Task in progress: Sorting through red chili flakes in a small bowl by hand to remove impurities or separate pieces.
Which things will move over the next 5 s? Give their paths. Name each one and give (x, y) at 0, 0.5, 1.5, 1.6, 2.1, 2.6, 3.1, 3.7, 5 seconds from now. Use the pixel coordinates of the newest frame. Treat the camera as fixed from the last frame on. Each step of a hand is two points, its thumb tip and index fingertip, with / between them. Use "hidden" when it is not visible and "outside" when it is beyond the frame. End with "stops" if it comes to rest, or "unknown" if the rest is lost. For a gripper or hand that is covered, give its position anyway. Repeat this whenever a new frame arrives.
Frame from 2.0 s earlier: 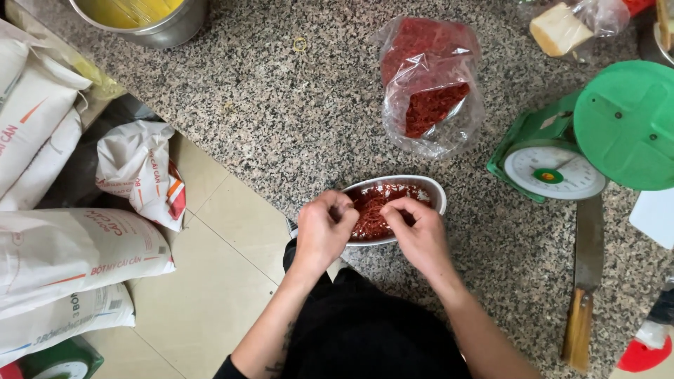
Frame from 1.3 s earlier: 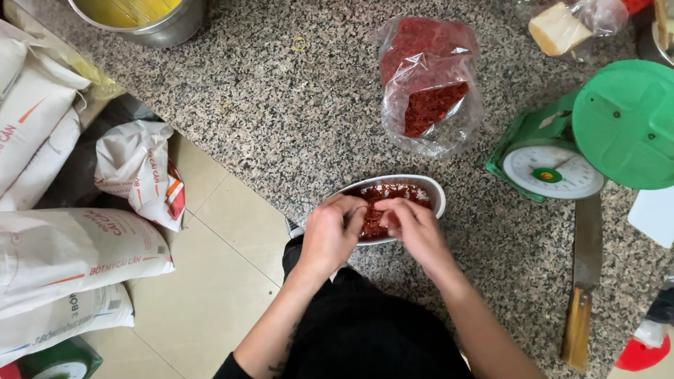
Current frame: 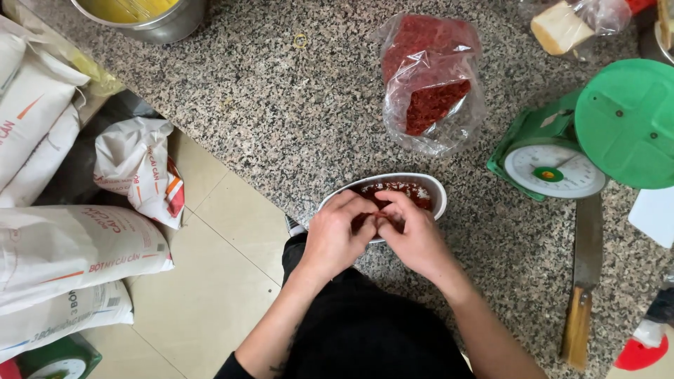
pinch of red chili shreds: (378, 215) (370, 208) (364, 197) (364, 199) (370, 198) (376, 210) (385, 211) (378, 199) (396, 204)
left hand: (372, 224)/(377, 214) (362, 209)/(363, 203) (362, 204)/(365, 197) (361, 201)/(367, 194) (364, 205)/(366, 192) (369, 206)/(372, 216) (346, 195)/(353, 201) (374, 219)/(376, 207) (349, 198)/(350, 200)
right hand: (379, 225)/(373, 199) (379, 215)/(368, 200) (456, 139)/(445, 120) (431, 155)/(417, 141) (383, 207)/(378, 191) (387, 211)/(373, 196) (392, 215)/(377, 199) (384, 208)/(379, 196) (406, 193)/(394, 215)

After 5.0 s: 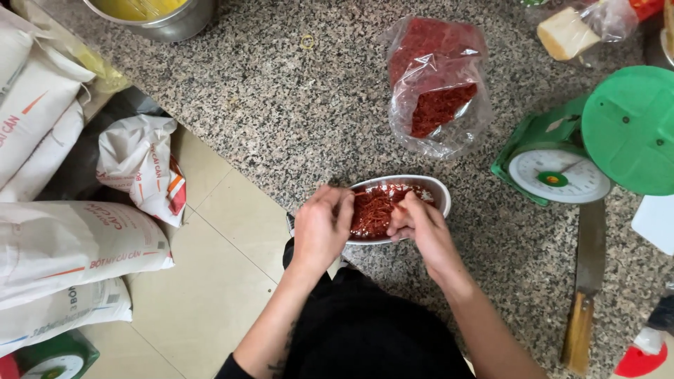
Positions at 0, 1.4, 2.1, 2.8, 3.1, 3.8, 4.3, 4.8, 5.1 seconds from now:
pinch of red chili shreds: (398, 206) (381, 204) (381, 202) (377, 208) (377, 208) (379, 207) (378, 210) (372, 211) (371, 209)
left hand: (352, 199)/(353, 201) (377, 220)/(380, 216) (374, 210)/(372, 201) (371, 207)/(378, 204) (370, 201)/(380, 199) (373, 211)/(377, 206) (372, 213)/(377, 208) (369, 213)/(373, 210) (365, 211)/(368, 207)
right hand: (408, 195)/(396, 217) (385, 210)/(381, 205) (387, 206)/(383, 197) (382, 213)/(377, 207) (383, 211)/(376, 204) (391, 200)/(375, 205) (384, 208)/(378, 208) (374, 209)/(364, 211) (373, 209)/(366, 210)

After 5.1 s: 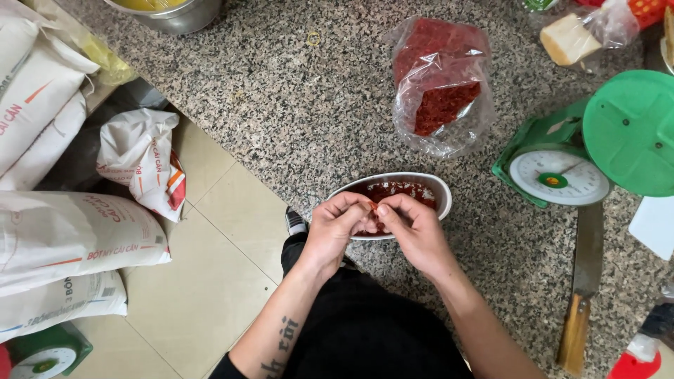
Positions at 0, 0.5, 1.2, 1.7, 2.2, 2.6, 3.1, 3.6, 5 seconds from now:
left hand: (368, 208)/(371, 205) (373, 206)/(370, 198) (373, 213)/(375, 208) (365, 206)/(368, 209) (374, 208)/(376, 201) (378, 212)/(376, 207) (374, 217)/(374, 213) (372, 221)/(369, 221) (360, 196)/(361, 201)
right hand: (376, 207)/(369, 208) (382, 210)/(385, 205) (383, 214)/(380, 208) (386, 208)/(384, 202) (378, 212)/(374, 205) (379, 211)/(378, 202) (377, 218)/(376, 211) (381, 216)/(377, 215) (389, 205)/(382, 203)

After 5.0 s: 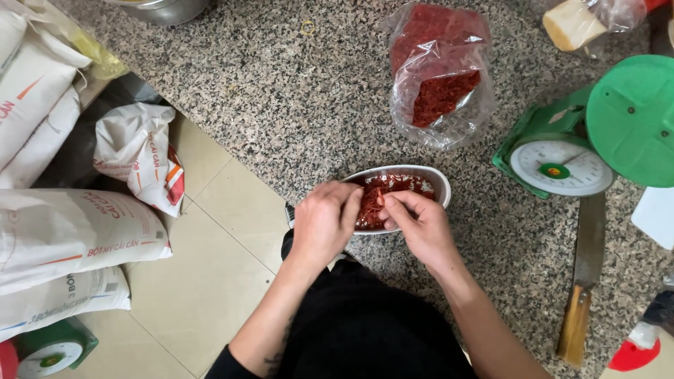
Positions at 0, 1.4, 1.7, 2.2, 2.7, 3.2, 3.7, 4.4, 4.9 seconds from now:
left hand: (357, 192)/(359, 196) (371, 214)/(369, 212) (369, 210)/(366, 210) (363, 208)/(359, 209) (350, 198)/(354, 199) (368, 211)/(364, 211) (380, 208)/(380, 197) (364, 204)/(363, 203) (332, 191)/(335, 194)

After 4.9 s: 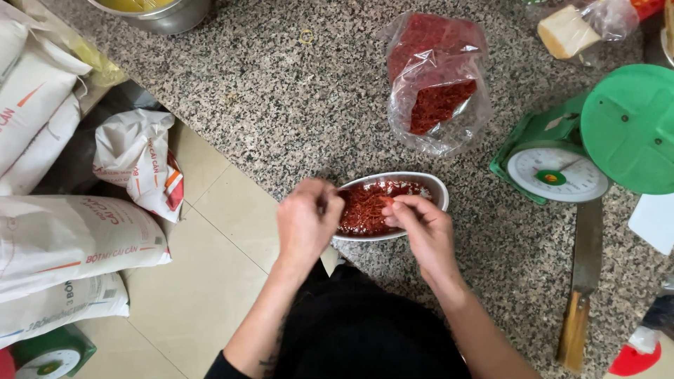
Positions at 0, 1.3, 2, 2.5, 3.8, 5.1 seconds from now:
pinch of red chili shreds: (389, 202) (394, 198) (382, 200) (326, 234) (332, 221) (360, 208)
left hand: (332, 197)/(334, 201) (368, 207)/(371, 206) (369, 214)/(369, 200) (313, 236)/(317, 231) (331, 238)/(328, 242) (357, 219)/(356, 218)
right hand: (397, 206)/(389, 200) (402, 200)/(396, 195) (390, 207)/(383, 197) (348, 242)/(332, 228) (344, 224)/(338, 234) (367, 212)/(363, 212)

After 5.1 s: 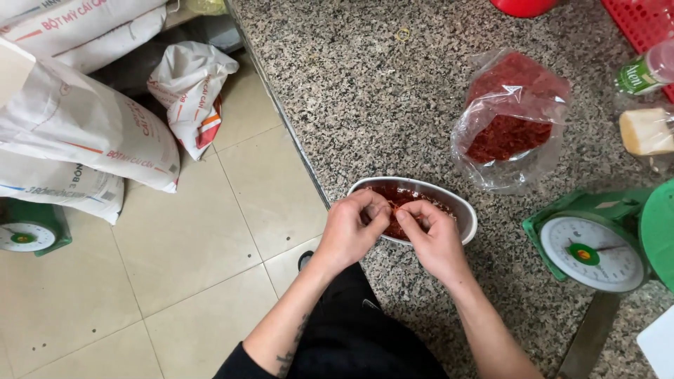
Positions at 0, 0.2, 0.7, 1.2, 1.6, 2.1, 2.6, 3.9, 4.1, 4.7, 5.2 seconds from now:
pinch of red chili shreds: (394, 207) (390, 207) (409, 210) (406, 210) hidden hidden hidden (400, 211) (423, 200) (405, 209) (400, 215)
left hand: (388, 215)/(387, 214) (373, 207)/(373, 208) (381, 213)/(378, 216) (382, 212)/(384, 206) (390, 211)/(388, 212) (395, 218)/(398, 212) (394, 215)/(396, 212) (383, 212)/(386, 209) (374, 203)/(376, 200) (396, 217)/(397, 215) (394, 222)/(393, 223)
right hand: (398, 214)/(393, 213) (403, 217)/(398, 217) (413, 215)/(411, 219) (416, 215)/(409, 214) (426, 202)/(405, 197) (417, 211)/(398, 194) (410, 219)/(402, 193) (423, 204)/(416, 202) (435, 202)/(425, 199) (411, 210)/(410, 203) (402, 217)/(397, 211)

